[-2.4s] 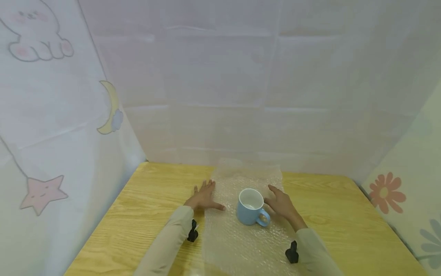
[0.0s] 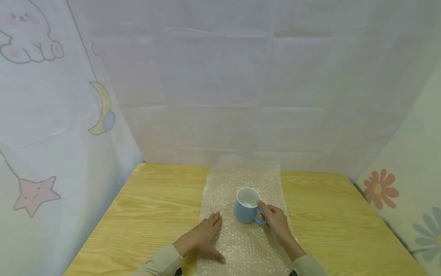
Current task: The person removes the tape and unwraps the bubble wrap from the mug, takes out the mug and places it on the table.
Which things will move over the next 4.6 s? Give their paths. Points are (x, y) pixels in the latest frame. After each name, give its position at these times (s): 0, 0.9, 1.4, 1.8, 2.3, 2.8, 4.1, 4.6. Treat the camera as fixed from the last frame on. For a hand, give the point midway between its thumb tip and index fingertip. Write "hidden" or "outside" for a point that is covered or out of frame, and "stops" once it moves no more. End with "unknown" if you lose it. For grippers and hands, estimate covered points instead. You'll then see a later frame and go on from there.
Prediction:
light blue mug with white interior: (247, 205) (248, 206) (253, 204) (263, 201) (273, 200) (288, 198) (310, 203) (309, 207)
right hand: (266, 212) (263, 211) (273, 209) (284, 205) (295, 205) (310, 203) (333, 210) (329, 210)

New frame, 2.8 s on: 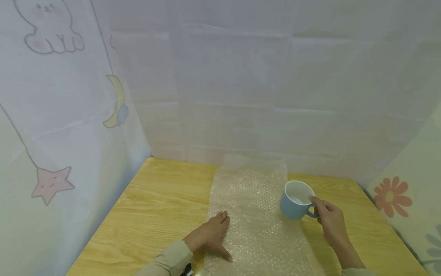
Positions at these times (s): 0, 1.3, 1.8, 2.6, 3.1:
light blue mug with white interior: (296, 200) (319, 207) (317, 210) stops
right hand: (319, 207) (342, 214) stops

